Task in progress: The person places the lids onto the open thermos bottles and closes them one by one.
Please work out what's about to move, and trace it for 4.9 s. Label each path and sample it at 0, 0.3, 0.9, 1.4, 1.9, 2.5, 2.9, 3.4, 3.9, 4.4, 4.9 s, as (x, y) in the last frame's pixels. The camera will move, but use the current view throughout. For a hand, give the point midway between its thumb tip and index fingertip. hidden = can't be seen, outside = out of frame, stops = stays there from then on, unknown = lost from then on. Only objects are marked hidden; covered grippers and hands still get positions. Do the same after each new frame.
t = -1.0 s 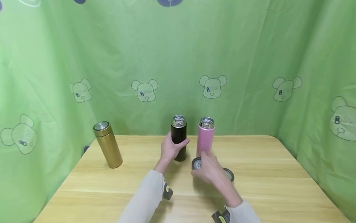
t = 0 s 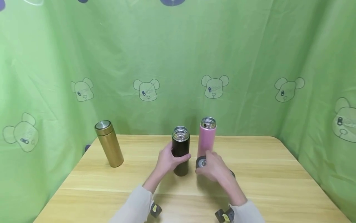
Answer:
black thermos bottle: (181, 152) (182, 158) (187, 164) stops
black thermos lid: (202, 164) (204, 163) (205, 163) (205, 163) (207, 155) (213, 147) (213, 147) (211, 147) (209, 142) (207, 135) (198, 132)
left hand: (194, 149) (195, 156) (200, 162) stops
right hand: (210, 163) (210, 163) (212, 162) (212, 162) (210, 155) (217, 140) (217, 140) (215, 140) (217, 136) (212, 131) (205, 129)

